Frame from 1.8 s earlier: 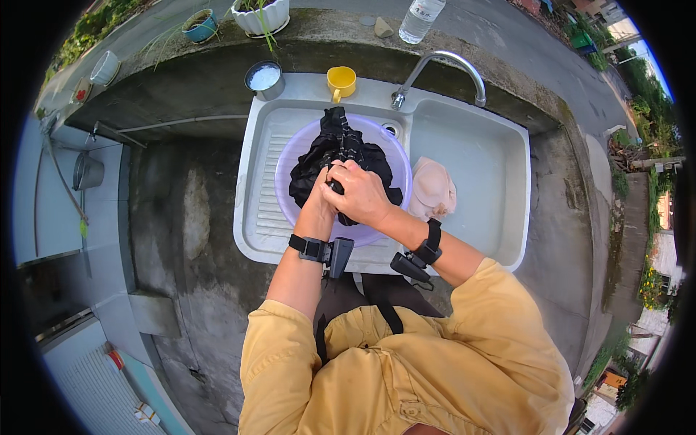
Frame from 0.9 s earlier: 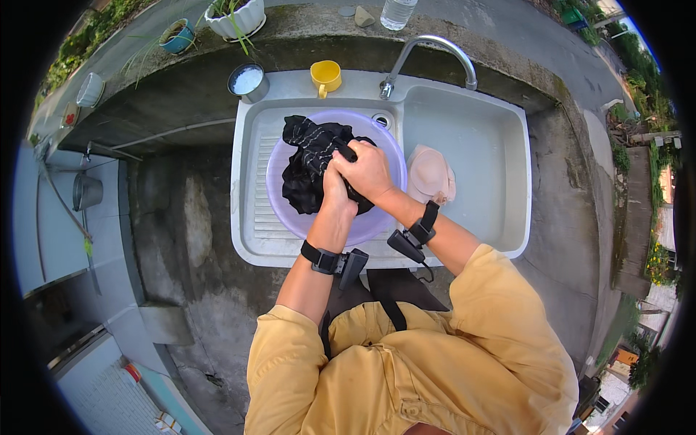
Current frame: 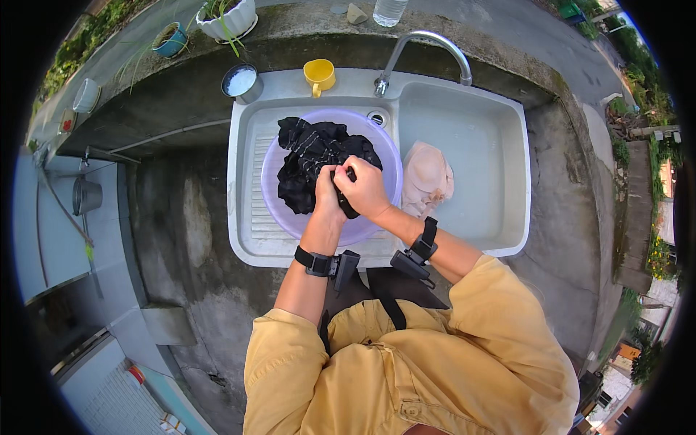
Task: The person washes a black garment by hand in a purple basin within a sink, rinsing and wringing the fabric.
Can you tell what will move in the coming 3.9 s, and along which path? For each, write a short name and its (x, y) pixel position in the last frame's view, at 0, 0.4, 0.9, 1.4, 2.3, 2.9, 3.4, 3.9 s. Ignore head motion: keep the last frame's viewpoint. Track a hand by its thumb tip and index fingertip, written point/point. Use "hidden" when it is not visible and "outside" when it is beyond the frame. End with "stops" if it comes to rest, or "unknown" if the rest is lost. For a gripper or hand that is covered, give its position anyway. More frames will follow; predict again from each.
black garment with white stitching: (320, 152) (349, 161) (333, 159) (322, 190) (331, 199) (346, 173) (359, 200) (357, 190)
left hand: (334, 165)/(349, 164) (336, 156)/(356, 155) (343, 170)/(351, 171) (312, 163)/(327, 175) (317, 166)/(333, 175) (338, 175)/(343, 157) (326, 158)/(344, 159) (342, 135)/(330, 141)
right hand: (345, 163)/(352, 167) (373, 141)/(371, 149) (353, 167)/(363, 165) (317, 211)/(321, 197) (328, 194)/(328, 185) (368, 152)/(351, 133) (329, 149)/(339, 158) (341, 139)/(336, 148)

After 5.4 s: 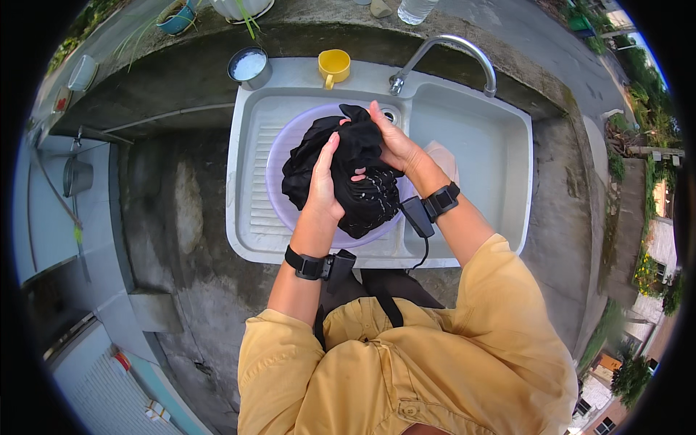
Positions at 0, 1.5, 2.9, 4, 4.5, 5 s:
black garment with white stitching: (363, 172) (369, 155) (340, 200) (323, 156) (353, 152) (339, 156)
left hand: (335, 136)/(353, 136) (335, 227)/(323, 193) (325, 168)/(343, 174) (329, 155)/(348, 161) (351, 156)/(363, 150) (347, 161)/(360, 165)
right hand: (368, 111)/(348, 126) (446, 113)/(434, 118) (339, 176)/(348, 175) (341, 173)/(347, 170) (378, 143)/(369, 146) (355, 170)/(365, 171)

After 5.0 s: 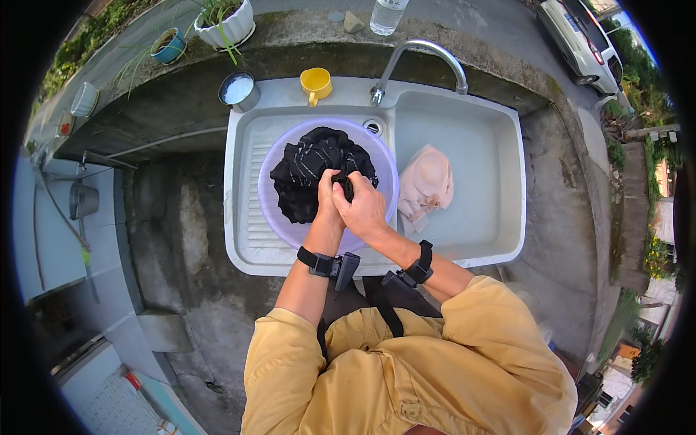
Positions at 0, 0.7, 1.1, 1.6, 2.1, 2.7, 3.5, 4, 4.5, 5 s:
black garment with white stitching: (329, 165) (325, 204) (350, 188) (327, 207) (328, 161) (339, 159) (367, 171) (356, 180) (343, 183) (339, 169)
left hand: (338, 170)/(350, 173) (316, 178)/(330, 179) (338, 176)/(344, 184) (323, 173)/(335, 177) (313, 145)/(320, 132) (320, 157)/(330, 165) (344, 165)/(352, 176) (337, 171)/(338, 171) (323, 167)/(339, 176) (327, 162)/(330, 151)
right hand: (344, 177)/(355, 179) (322, 200)/(332, 194) (353, 173)/(354, 156) (324, 200)/(332, 191) (346, 159)/(341, 137) (318, 176)/(325, 168) (382, 168)/(375, 163) (349, 171)/(357, 174) (336, 202)/(335, 190) (346, 172)/(346, 151)

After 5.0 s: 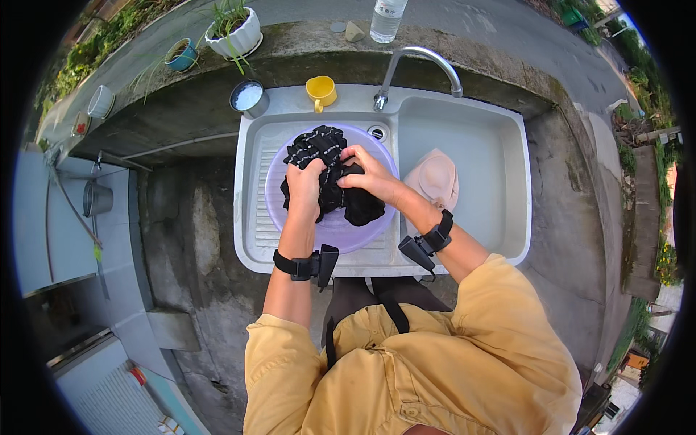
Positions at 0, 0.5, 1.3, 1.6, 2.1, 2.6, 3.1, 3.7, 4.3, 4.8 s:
black garment with white stitching: (335, 174) (314, 214) (326, 211) (321, 226) (343, 182) (318, 194) (336, 170) (316, 178) (333, 178) (312, 180)
left hand: (323, 167)/(326, 157) (322, 175)/(331, 180) (311, 163)/(326, 170) (316, 170)/(326, 177) (346, 181)/(346, 165) (319, 161)/(337, 165) (307, 146)/(325, 141) (322, 180)/(329, 187) (327, 176)/(333, 166) (295, 176)/(313, 177)
right hand: (341, 176)/(342, 157) (323, 197)/(331, 192) (319, 173)/(322, 172) (310, 178)/(321, 181) (357, 160)/(345, 152) (322, 184)/(330, 175) (379, 130)/(340, 140) (323, 188)/(331, 190) (371, 166)/(367, 164) (306, 196)/(319, 182)

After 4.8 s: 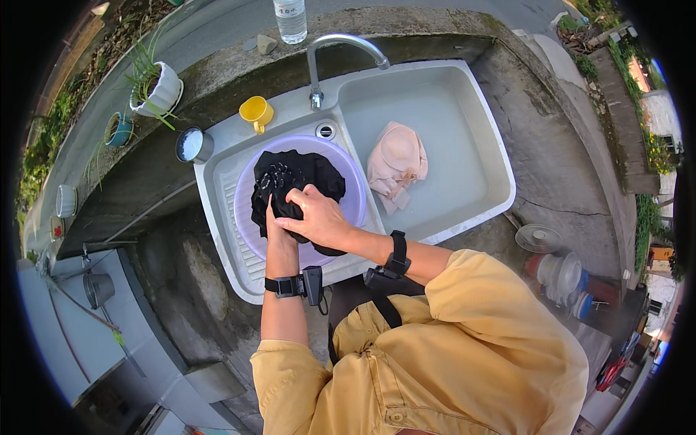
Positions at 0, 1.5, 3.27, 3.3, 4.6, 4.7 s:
black garment with white stitching: (285, 196) (302, 199) (442, 178) stops
plain black garment: (320, 176) hidden (284, 165) (284, 161) (322, 164) (319, 158)
left hand: (272, 194)/(290, 189) (272, 191)/(279, 176) (280, 177)/(266, 169) (281, 180)/(268, 171) (292, 212)/(282, 196) (276, 207)/(267, 190)
right hand: (287, 210)/(296, 194) (331, 164)/(309, 161) (430, 152)/(427, 147) (421, 148)/(418, 143) (355, 153)/(334, 128) (360, 149)/(341, 126)

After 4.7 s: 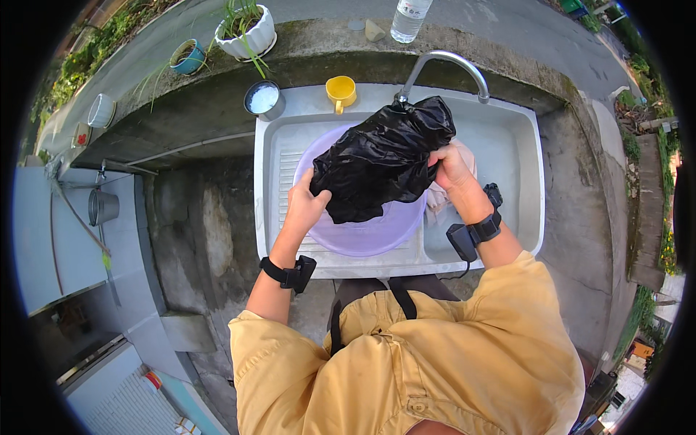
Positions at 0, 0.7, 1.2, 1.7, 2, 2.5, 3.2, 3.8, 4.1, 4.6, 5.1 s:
plain black garment: (378, 159) (360, 184) (351, 183) (368, 180) (369, 158) (364, 169) (358, 175) (364, 178) (343, 164) (353, 183) (359, 168)
left hand: (324, 194)/(317, 175) (323, 181)/(324, 179) (330, 174)/(346, 169) (332, 165)/(349, 163) (288, 138)/(310, 132) (366, 181)/(372, 182) (349, 173)/(350, 163) (343, 172)/(355, 173) (326, 143)/(335, 132) (328, 170)/(346, 179) (338, 150)/(345, 141)
right hand: (426, 163)/(413, 135) (388, 167)/(385, 161) (356, 186)/(360, 174) (391, 150)/(389, 162) (441, 99)/(420, 106) (385, 179)/(385, 166) (374, 182)/(376, 170) (348, 193)/(358, 192) (342, 179)/(352, 165) (348, 203)/(354, 189) (357, 162)/(366, 147)

